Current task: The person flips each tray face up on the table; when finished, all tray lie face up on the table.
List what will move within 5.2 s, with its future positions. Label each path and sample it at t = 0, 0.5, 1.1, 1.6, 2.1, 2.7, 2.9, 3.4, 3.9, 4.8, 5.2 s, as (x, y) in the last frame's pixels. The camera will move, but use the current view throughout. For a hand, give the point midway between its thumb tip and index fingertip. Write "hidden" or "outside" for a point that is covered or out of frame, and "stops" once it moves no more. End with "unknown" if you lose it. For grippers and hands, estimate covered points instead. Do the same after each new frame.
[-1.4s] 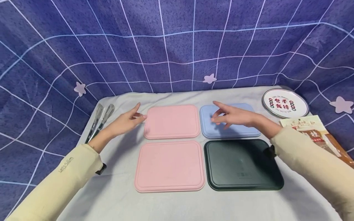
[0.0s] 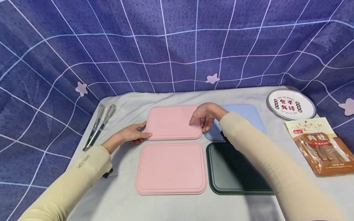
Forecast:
pink plastic tray: (174, 123) (172, 123) (171, 122) (170, 119) (168, 115) (168, 113) (169, 112) (171, 111) (174, 112) (179, 110) (186, 109)
left hand: (145, 127) (144, 127) (142, 125) (141, 122) (139, 113) (142, 107) (144, 105) (145, 105) (151, 101) (161, 99) (165, 102)
right hand: (191, 124) (191, 124) (191, 115) (192, 113) (191, 113) (191, 114) (191, 114) (180, 96) (154, 83) (160, 83) (170, 81)

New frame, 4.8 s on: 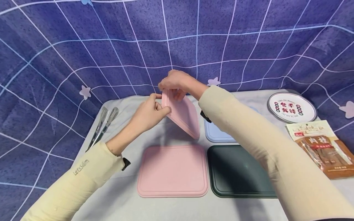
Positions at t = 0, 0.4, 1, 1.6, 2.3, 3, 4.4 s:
pink plastic tray: (181, 113) (187, 111) (200, 99) (192, 102) (187, 110) (182, 116) (177, 120)
left hand: (162, 102) (166, 105) (160, 109) (158, 111) (150, 112) (147, 117) (144, 120)
right hand: (162, 87) (172, 84) (209, 72) (210, 81) (210, 95) (206, 105) (201, 111)

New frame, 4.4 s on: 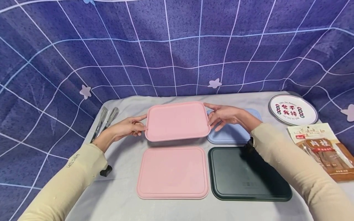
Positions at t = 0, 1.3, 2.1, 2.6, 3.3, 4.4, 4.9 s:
left hand: (145, 121) (146, 124) (145, 124) (145, 124) (145, 124) (145, 125) (158, 108)
right hand: (202, 113) (199, 118) (198, 119) (197, 119) (197, 125) (197, 123) (218, 111)

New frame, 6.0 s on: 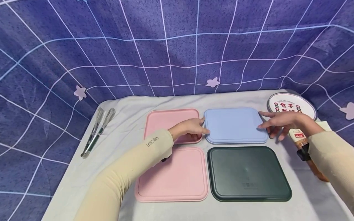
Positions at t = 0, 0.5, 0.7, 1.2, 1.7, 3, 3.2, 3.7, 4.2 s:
light blue plastic tray: (235, 126) (235, 125) (235, 125) (235, 125) (235, 124) (233, 121) (233, 121) (234, 119) (235, 118)
left hand: (203, 125) (204, 131) (204, 129) (202, 126) (203, 125) (204, 119) (205, 118) (208, 114) (210, 112)

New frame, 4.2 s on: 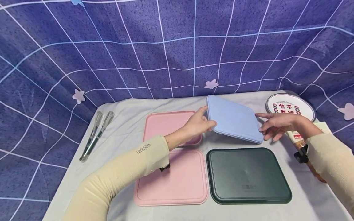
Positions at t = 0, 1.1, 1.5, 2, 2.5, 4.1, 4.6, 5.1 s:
light blue plastic tray: (234, 120) (236, 120) (236, 119) (236, 119) (237, 119) hidden (256, 110) (249, 112)
right hand: (255, 122) (213, 91) (209, 92) (211, 99) (213, 99) unknown

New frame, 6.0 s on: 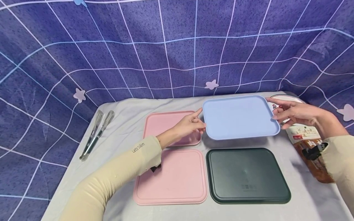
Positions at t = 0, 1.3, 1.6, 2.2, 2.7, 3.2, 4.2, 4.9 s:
light blue plastic tray: (240, 117) (236, 122) (235, 122) (233, 124) stops
right hand: (266, 108) (262, 116) (260, 116) (257, 118) stops

